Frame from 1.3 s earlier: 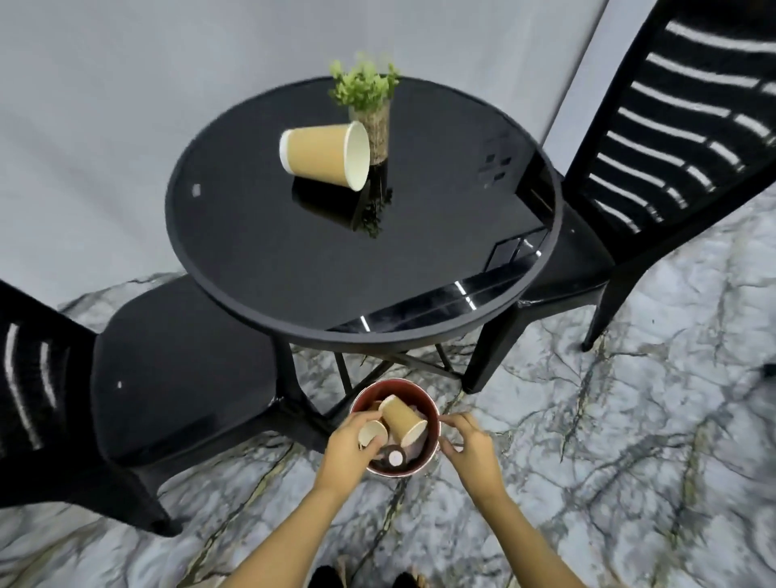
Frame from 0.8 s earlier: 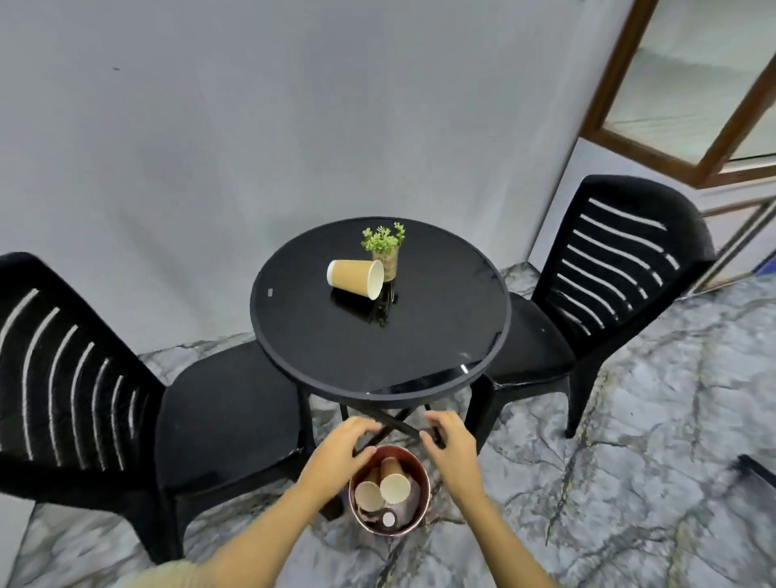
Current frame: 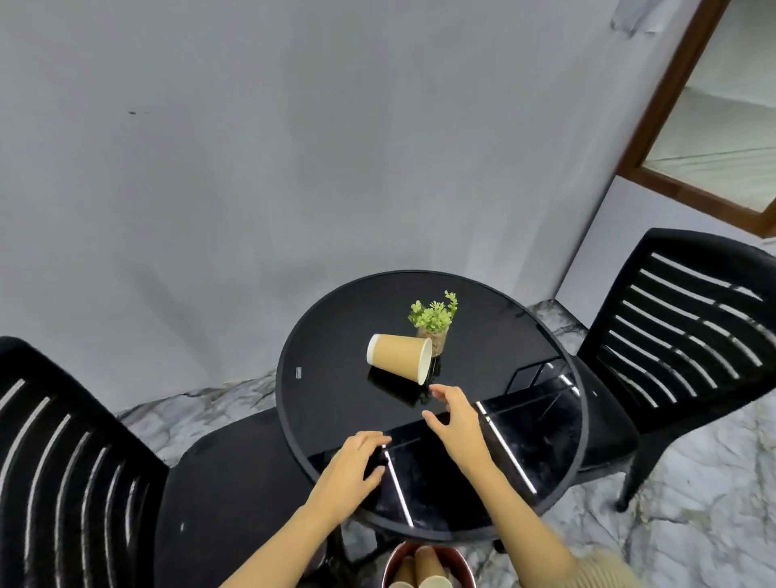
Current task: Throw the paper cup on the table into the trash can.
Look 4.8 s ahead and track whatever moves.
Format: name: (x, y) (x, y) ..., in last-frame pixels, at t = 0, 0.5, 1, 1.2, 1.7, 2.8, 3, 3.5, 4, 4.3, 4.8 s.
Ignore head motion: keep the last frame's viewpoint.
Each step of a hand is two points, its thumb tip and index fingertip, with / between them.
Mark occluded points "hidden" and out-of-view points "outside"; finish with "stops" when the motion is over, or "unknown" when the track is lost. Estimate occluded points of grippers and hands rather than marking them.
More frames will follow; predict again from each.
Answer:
large tan paper cup: (399, 356) (399, 356) (392, 365) (401, 369) (426, 401) outside outside outside outside stops
left hand: (384, 458)/(390, 428) (374, 443)/(380, 409) (368, 445)/(377, 412) (370, 445)/(377, 412) (368, 474)/(376, 440) outside outside outside outside outside (355, 541)/(360, 491)
right hand: (424, 410)/(429, 386) (407, 384)/(413, 373) (414, 381)/(411, 383) (423, 385)/(421, 386) (453, 421)/(450, 422) outside outside outside outside outside/(464, 576) (456, 507)/(459, 479)

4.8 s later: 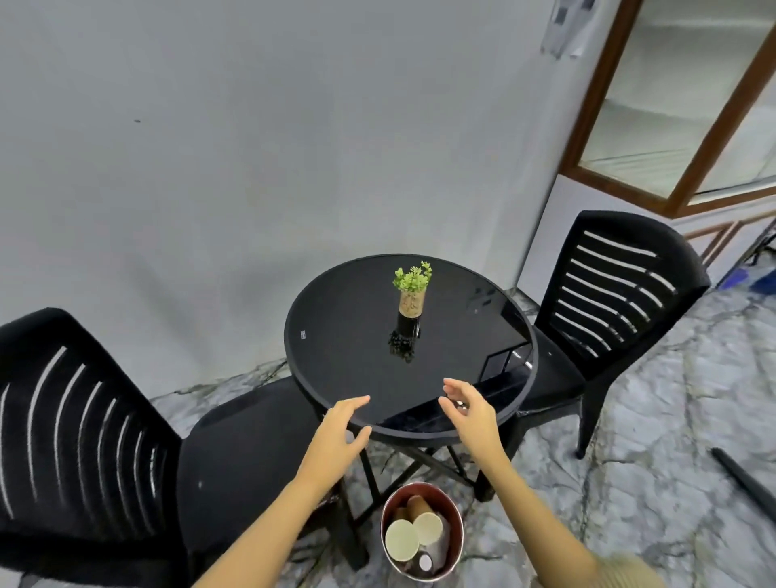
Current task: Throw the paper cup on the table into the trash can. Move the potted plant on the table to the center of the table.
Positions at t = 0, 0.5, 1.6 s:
left hand: (370, 422)/(370, 391) (369, 357)/(369, 336) (366, 323)/(363, 309)
right hand: (441, 397)/(441, 381) (427, 329)/(435, 313) (402, 303)/(412, 286)

